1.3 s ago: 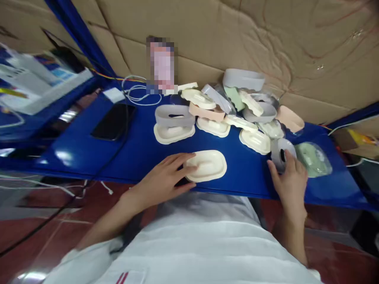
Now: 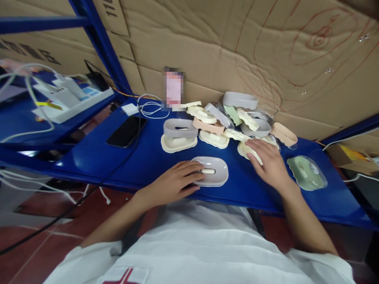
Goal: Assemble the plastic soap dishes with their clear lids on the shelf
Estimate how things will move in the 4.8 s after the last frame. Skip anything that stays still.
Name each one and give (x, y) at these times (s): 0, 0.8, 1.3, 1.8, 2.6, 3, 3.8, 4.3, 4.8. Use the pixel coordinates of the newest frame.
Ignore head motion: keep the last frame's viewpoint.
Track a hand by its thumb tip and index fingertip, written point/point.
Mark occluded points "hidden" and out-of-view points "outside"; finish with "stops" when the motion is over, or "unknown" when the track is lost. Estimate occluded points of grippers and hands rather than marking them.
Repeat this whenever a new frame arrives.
gray slotted soap tray: (210, 171) (210, 169) (207, 171) (205, 171) (204, 171) (204, 171) (343, 173) (332, 179) (332, 179)
clear lid with sticker: hidden (233, 116) (219, 159) (206, 165) (204, 167) (204, 167) (343, 169) (333, 176) (333, 176)
clear lid with sticker: hidden hidden hidden (266, 174) (266, 174) (266, 174) (266, 174) (266, 174) (222, 162)
left hand: (199, 188)/(207, 178) (199, 186)/(207, 177) (197, 186)/(202, 162) (197, 185)/(201, 164) (196, 185)/(199, 168) (195, 185)/(198, 169) (196, 184)/(204, 167) (206, 172)/(213, 163) (219, 184)/(220, 166)
right hand: (248, 156)/(243, 145) (241, 115)/(242, 113) (234, 161)/(226, 155) (220, 185)/(208, 170) (221, 182)/(207, 176) (218, 186)/(206, 177) (328, 173)/(356, 172) (290, 180)/(292, 168) (241, 153)/(238, 146)

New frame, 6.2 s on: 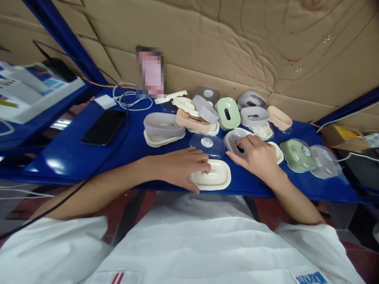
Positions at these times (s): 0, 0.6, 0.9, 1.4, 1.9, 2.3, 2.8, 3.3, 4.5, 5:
clear lid with sticker: (207, 145) (207, 145) (207, 145) (206, 145) (203, 153) (216, 144) (212, 152) (209, 150) (247, 125) (325, 108)
gray slotted soap tray: (239, 143) (214, 170) (214, 171) (221, 171) (233, 151) (223, 151) (208, 162) (208, 155) (247, 131) (323, 112)
cream soap dish base: (210, 174) (208, 184) (206, 184) hidden hidden hidden hidden hidden hidden hidden
left hand: (196, 193)/(206, 174) (205, 186)/(207, 174) (204, 186)/(204, 177) (204, 164)/(210, 150) (197, 166)/(204, 157) (207, 154)/(207, 144) (210, 169)/(211, 159) (206, 165)/(214, 147) (207, 161)/(214, 153) (207, 165)/(207, 161)
right hand: (229, 152)/(239, 148) (215, 187)/(214, 183) (212, 189)/(216, 183) (219, 188)/(225, 182) (228, 162)/(235, 160) (222, 166)/(219, 158) (218, 175)/(216, 161) (220, 163)/(214, 149) (253, 146)/(253, 124) (313, 119)/(335, 110)

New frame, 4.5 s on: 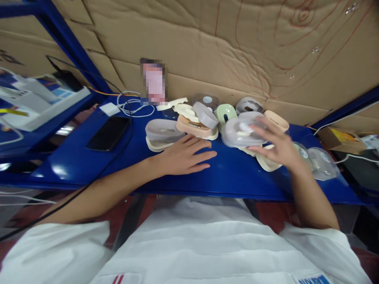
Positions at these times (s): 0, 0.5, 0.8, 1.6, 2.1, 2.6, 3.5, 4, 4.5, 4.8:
clear lid with sticker: (244, 128) (319, 111) (307, 128) (304, 132) stops
gray slotted soap tray: (244, 133) (318, 115) (307, 132) (303, 136) stops
cream soap dish base: (249, 149) (249, 149) (249, 149) (229, 143) (213, 152) (215, 157) (213, 157) (210, 156) (211, 155) (214, 160)
green slotted soap tray: (226, 115) (226, 115) (226, 115) (226, 115) (232, 129) (215, 144) (213, 147) (212, 146) (212, 146) (214, 151)
clear lid with sticker: (205, 101) (205, 101) (205, 101) (205, 101) (205, 101) (205, 101) (205, 101) (211, 104) (223, 101) (229, 130)
left hand: (207, 164)/(214, 155) (207, 167)/(207, 164) (207, 171)/(208, 167) (206, 167)/(218, 156) (206, 169)/(205, 162) (203, 160)/(211, 151) (205, 161)/(208, 155) (205, 162)/(209, 155) (205, 161)/(211, 154) (205, 163)/(205, 158)
right hand: (251, 148)/(251, 127) (309, 121)/(329, 112) (303, 135)/(317, 129) (226, 158)/(221, 154) (227, 141)/(227, 133) (224, 158)/(215, 153) (227, 129)/(221, 130) (226, 107)/(228, 99) (239, 103)/(235, 97) (247, 134)/(234, 123)

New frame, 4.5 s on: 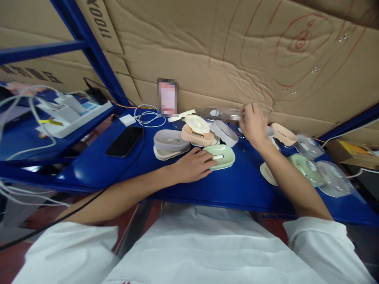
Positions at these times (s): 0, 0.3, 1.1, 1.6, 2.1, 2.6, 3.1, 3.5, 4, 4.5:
green slotted soap tray: (219, 156) (221, 161) (223, 162) (224, 162) (222, 161) (225, 163) (291, 131) (344, 150) (323, 149) hidden
clear lid with sticker: (230, 115) (235, 141) (224, 157) (224, 158) (223, 157) (226, 159) (291, 126) (343, 146) (324, 145) hidden
left hand: (212, 170)/(217, 163) (212, 172)/(212, 167) (215, 176)/(219, 149) (214, 169)/(218, 150) (214, 167)/(218, 151) (214, 171)/(219, 155) (216, 174)/(225, 158) (215, 173)/(222, 164) (213, 176)/(215, 171) (213, 175)/(214, 171)
right hand: (245, 116)/(241, 111) (253, 145)/(240, 135) (227, 173)/(221, 155) (232, 170)/(223, 154) (230, 172)/(224, 152) (229, 178)/(223, 153) (288, 141)/(297, 118) (333, 146)/(348, 149) (315, 148)/(329, 146) unknown

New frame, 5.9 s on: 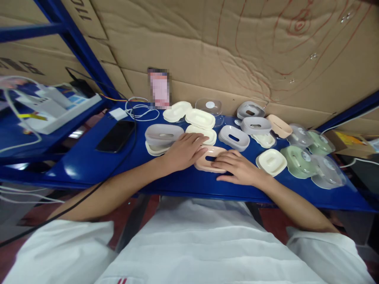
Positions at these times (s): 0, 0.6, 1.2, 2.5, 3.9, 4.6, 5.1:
peach slotted soap tray: (211, 159) (234, 150) (213, 152) (213, 151) (208, 153) (211, 152) (211, 153)
cream soap dish base: (201, 136) (202, 146) (212, 163) (214, 161) hidden hidden hidden
clear lid with sticker: (209, 106) (209, 106) (209, 106) (214, 110) (209, 149) (213, 148) (213, 149)
left hand: (205, 149)/(208, 141) (202, 159)/(203, 155) (207, 166)/(213, 159) (205, 163)/(214, 147) (205, 165)/(208, 141) (205, 159)/(209, 140) (208, 163)/(210, 141)
right hand: (218, 180)/(211, 168) (238, 155)/(238, 154) (220, 167)/(212, 162) (223, 113)/(218, 108) (220, 163)/(207, 152) (217, 164)/(208, 150) (217, 165)/(208, 150)

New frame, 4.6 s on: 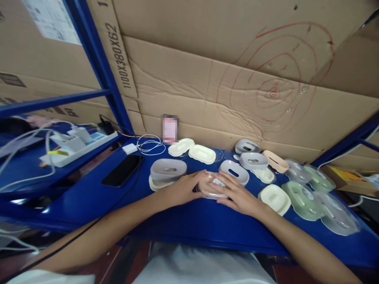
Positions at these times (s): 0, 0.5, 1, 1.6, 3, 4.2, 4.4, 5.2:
peach slotted soap tray: (213, 187) (213, 188) (214, 188) (215, 191) (210, 182) (221, 153) (216, 146) (209, 147)
clear lid with sticker: (215, 183) (215, 184) (215, 185) (217, 188) (208, 171) (222, 148) (216, 142) (209, 143)
cream soap dish base: (202, 154) (202, 154) (202, 154) (202, 154) (202, 154) (202, 154) (201, 157) (201, 185)
cream soap dish base: (181, 147) (181, 147) (181, 147) (181, 147) (181, 147) (185, 146) (186, 148) (192, 158)
left hand: (207, 195)/(211, 174) (210, 199)/(212, 175) (211, 200)/(213, 177) (210, 193)/(215, 175) (201, 183)/(209, 179) (188, 153)/(187, 144) (196, 152)/(195, 144) (195, 166)/(198, 161)

